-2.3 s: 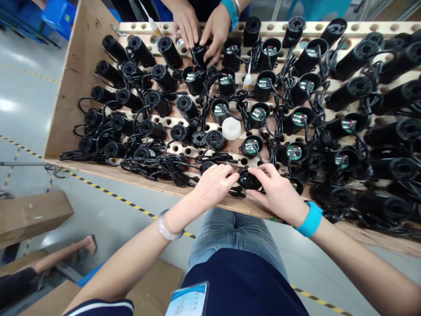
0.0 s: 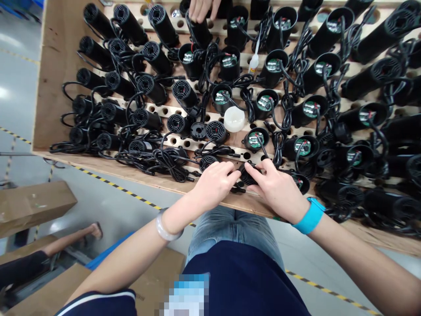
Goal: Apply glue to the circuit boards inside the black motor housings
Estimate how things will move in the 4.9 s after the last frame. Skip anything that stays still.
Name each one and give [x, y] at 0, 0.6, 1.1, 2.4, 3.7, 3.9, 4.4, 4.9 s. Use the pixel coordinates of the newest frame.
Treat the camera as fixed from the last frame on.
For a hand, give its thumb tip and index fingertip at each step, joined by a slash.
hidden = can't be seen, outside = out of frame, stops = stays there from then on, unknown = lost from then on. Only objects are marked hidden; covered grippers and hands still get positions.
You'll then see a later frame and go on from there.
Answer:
left hand: [234, 175]/[236, 177] [245, 179]/[243, 174] [244, 180]/[241, 171] [251, 185]/[243, 170] [251, 184]/[246, 167] [252, 184]/[247, 167] [251, 182]/[247, 167] [240, 188]/[243, 166]
right hand: [250, 183]/[247, 165] [252, 182]/[246, 164] [251, 179]/[243, 165] [254, 180]/[244, 162] [255, 175]/[247, 164] [254, 175]/[246, 165] [250, 169]/[246, 173] [250, 169]/[244, 167]

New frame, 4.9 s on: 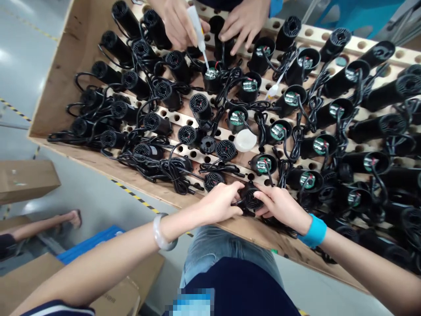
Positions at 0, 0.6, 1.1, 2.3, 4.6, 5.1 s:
left hand: [242, 213]/[247, 189] [243, 198]/[248, 197] [250, 203]/[249, 192] [253, 190]/[249, 193] [253, 196]/[251, 186] [252, 197]/[252, 188]
right hand: [254, 193]/[247, 188] [254, 194]/[249, 194] [256, 202]/[247, 193] [256, 206]/[248, 195] [251, 205]/[242, 187] [254, 208]/[244, 192]

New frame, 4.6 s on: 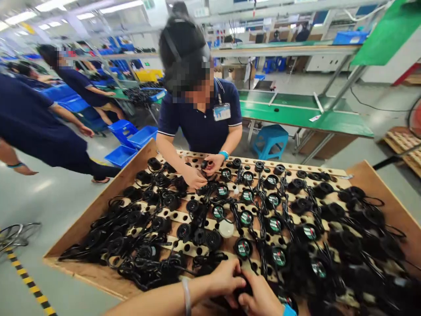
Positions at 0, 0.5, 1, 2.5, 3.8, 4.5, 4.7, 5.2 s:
white glue bottle with thin nozzle: [237, 193] [237, 193] [237, 194] [290, 245] [274, 231] [269, 236] [269, 238] [267, 241]
left hand: [244, 288]/[240, 275] [243, 289]/[241, 277] [235, 205]/[237, 199] [250, 268]/[242, 254] [245, 264]/[240, 240] [231, 287]/[229, 273] [228, 290]/[228, 278] [226, 290]/[230, 282]
right hand: [244, 301]/[234, 279] [245, 303]/[235, 284] [247, 303]/[245, 296] [290, 239]/[285, 237] [275, 228]/[271, 224] [263, 238]/[265, 232] [262, 240]/[264, 234] [259, 245]/[263, 239]

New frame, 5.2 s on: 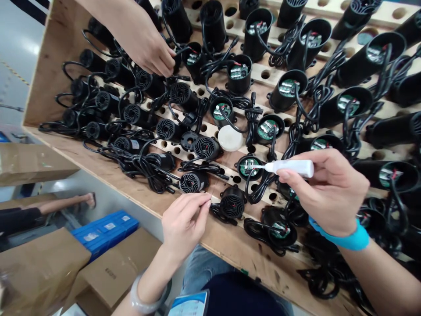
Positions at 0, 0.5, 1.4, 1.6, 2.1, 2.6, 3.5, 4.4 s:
white glue bottle with thin nozzle: [291, 168] [291, 170] [290, 171] [290, 172] [291, 172] [291, 175] [291, 179] [298, 177]
left hand: [207, 203]/[213, 199] [207, 203]/[213, 199] [208, 203]/[213, 198] [208, 203]/[214, 198] [208, 203]/[213, 198] [208, 203]/[213, 199] [198, 204]/[209, 204] [239, 179]/[245, 156]
right hand: [278, 172]/[292, 164] [276, 173]/[289, 167] [277, 174]/[289, 170] [277, 176]/[289, 172] [279, 175]/[291, 172] [280, 180]/[291, 175] [282, 184]/[291, 175] [288, 181]/[295, 174]

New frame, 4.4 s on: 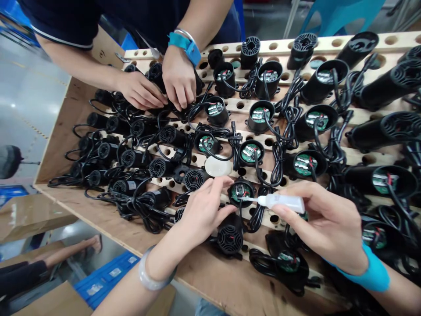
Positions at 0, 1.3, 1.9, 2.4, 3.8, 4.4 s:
white glue bottle with thin nozzle: [284, 203] hidden [266, 178] [308, 144] [239, 110] [238, 109]
left hand: [233, 207]/[233, 184] [235, 204]/[234, 182] [234, 203]/[234, 182] [237, 210]/[231, 182] [120, 169]/[125, 158] [155, 164]/[165, 160]

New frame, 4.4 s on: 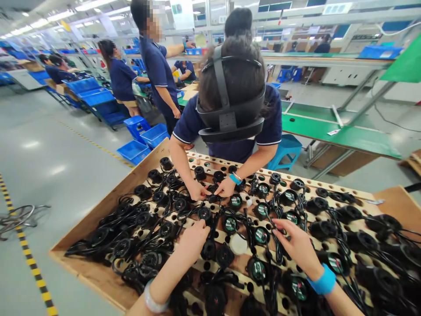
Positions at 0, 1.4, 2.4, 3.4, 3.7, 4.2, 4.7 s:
black round grille cap: hidden [286, 277] [261, 269] stops
left hand: [202, 238]/[207, 235] [263, 291]/[261, 289] [255, 277]/[256, 285] [254, 276]/[255, 273] stops
right hand: [274, 229]/[271, 222] [284, 285]/[279, 261] [268, 283]/[260, 261] [265, 283]/[257, 261] stops

